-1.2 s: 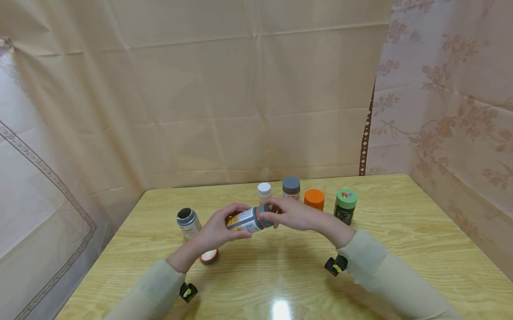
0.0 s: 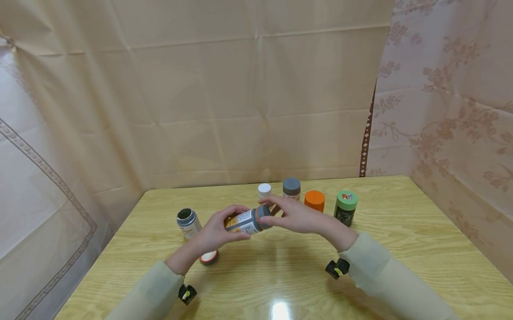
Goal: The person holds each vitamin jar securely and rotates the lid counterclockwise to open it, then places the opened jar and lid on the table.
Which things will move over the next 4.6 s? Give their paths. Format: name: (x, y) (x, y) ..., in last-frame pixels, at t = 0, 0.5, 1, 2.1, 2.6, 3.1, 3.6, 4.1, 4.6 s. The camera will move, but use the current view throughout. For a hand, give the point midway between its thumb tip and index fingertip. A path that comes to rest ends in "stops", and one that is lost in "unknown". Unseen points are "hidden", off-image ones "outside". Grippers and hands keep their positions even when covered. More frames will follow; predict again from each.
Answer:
gray vitamin jar with white and orange label: (242, 222) (242, 222) (243, 222) (242, 223) (242, 222) (242, 221) (237, 220) (230, 215) (226, 211)
left hand: (251, 222) (251, 222) (251, 222) (252, 223) (251, 223) (247, 221) (242, 220) (233, 215) (229, 211)

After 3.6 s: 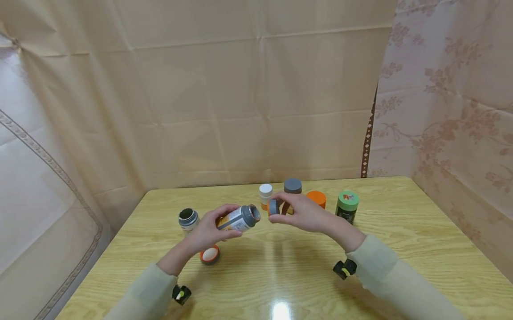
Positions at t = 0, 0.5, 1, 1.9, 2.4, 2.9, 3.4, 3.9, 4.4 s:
gray vitamin jar with white and orange label: (238, 220) (231, 215) (227, 211) stops
gray lid with orange inner rim: (273, 210) (270, 215) (267, 217) (254, 222) (245, 226) (239, 236) stops
left hand: (243, 220) (235, 215) (231, 211) (232, 206) (230, 204) (228, 207) (229, 209) (227, 212) (224, 209)
right hand: (269, 212) (267, 216) (266, 218) (255, 222) (245, 227) (239, 237) (238, 241) (239, 240) (254, 230)

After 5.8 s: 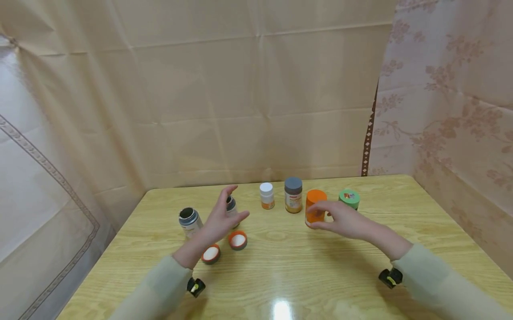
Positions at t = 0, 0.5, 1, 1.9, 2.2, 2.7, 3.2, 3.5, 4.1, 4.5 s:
small white cap: (266, 188) (266, 188) (266, 188) (266, 189) (267, 189) (267, 188) (268, 188) (265, 188) (264, 187) (275, 196)
left hand: (243, 197) (256, 194) (263, 193) (269, 194) (269, 197) (269, 195) (269, 196) (265, 197) (262, 196) (270, 204)
right hand: (310, 220) (326, 217) (338, 221) (347, 224) (353, 224) (359, 220) (346, 211) (337, 204) (313, 193) (306, 196)

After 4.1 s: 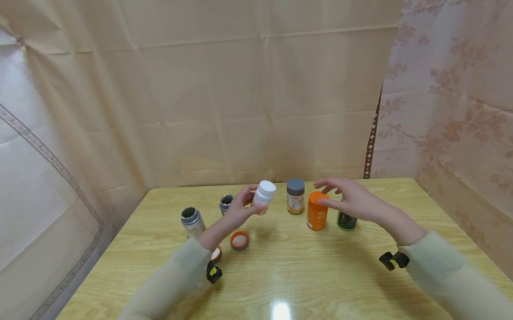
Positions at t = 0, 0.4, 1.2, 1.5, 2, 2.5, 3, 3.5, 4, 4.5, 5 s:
small white bottle with orange label: (261, 201) (267, 207) (272, 216) (272, 217) (271, 219) (273, 218) (273, 219) (271, 219) stops
small white cap: (267, 188) (278, 197) (288, 208) (287, 212) (288, 213) (290, 213) (290, 214) stops
left hand: (265, 197) (272, 205) (279, 216) (279, 218) (279, 219) stops
right hand: (316, 194) (309, 197) (288, 206) (284, 211) (286, 214) (288, 214) (288, 214) (286, 210) (285, 216) stops

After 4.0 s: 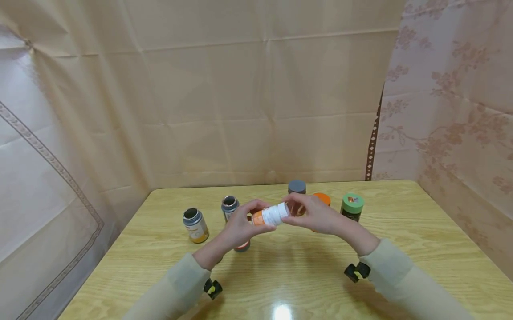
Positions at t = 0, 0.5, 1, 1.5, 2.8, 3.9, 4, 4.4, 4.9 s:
small white cap: (283, 212) (283, 213) (284, 214) (285, 213) (283, 214) (297, 213) (298, 214) (298, 219) (290, 225)
left hand: (274, 218) (275, 218) (275, 220) (274, 219) (274, 220) (270, 216) (269, 215) (266, 214) (266, 209)
right hand: (282, 213) (283, 210) (281, 213) (282, 216) (282, 215) (296, 215) (298, 216) (298, 221) (290, 225)

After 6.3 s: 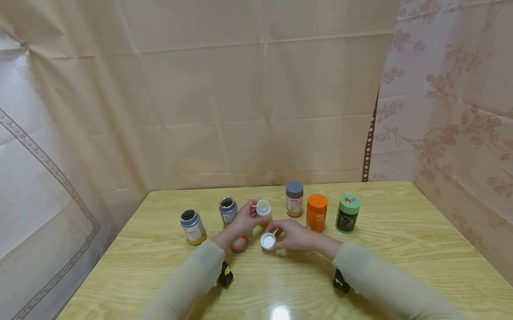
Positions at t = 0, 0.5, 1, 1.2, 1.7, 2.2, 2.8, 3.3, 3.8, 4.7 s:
left hand: (266, 213) (266, 213) (266, 213) (265, 212) (264, 207) (274, 201) (290, 195) (292, 191) (295, 194) (294, 196)
right hand: (270, 242) (269, 245) (270, 245) (273, 243) (287, 236) (306, 229) (331, 225) (348, 223) (365, 226) (365, 227)

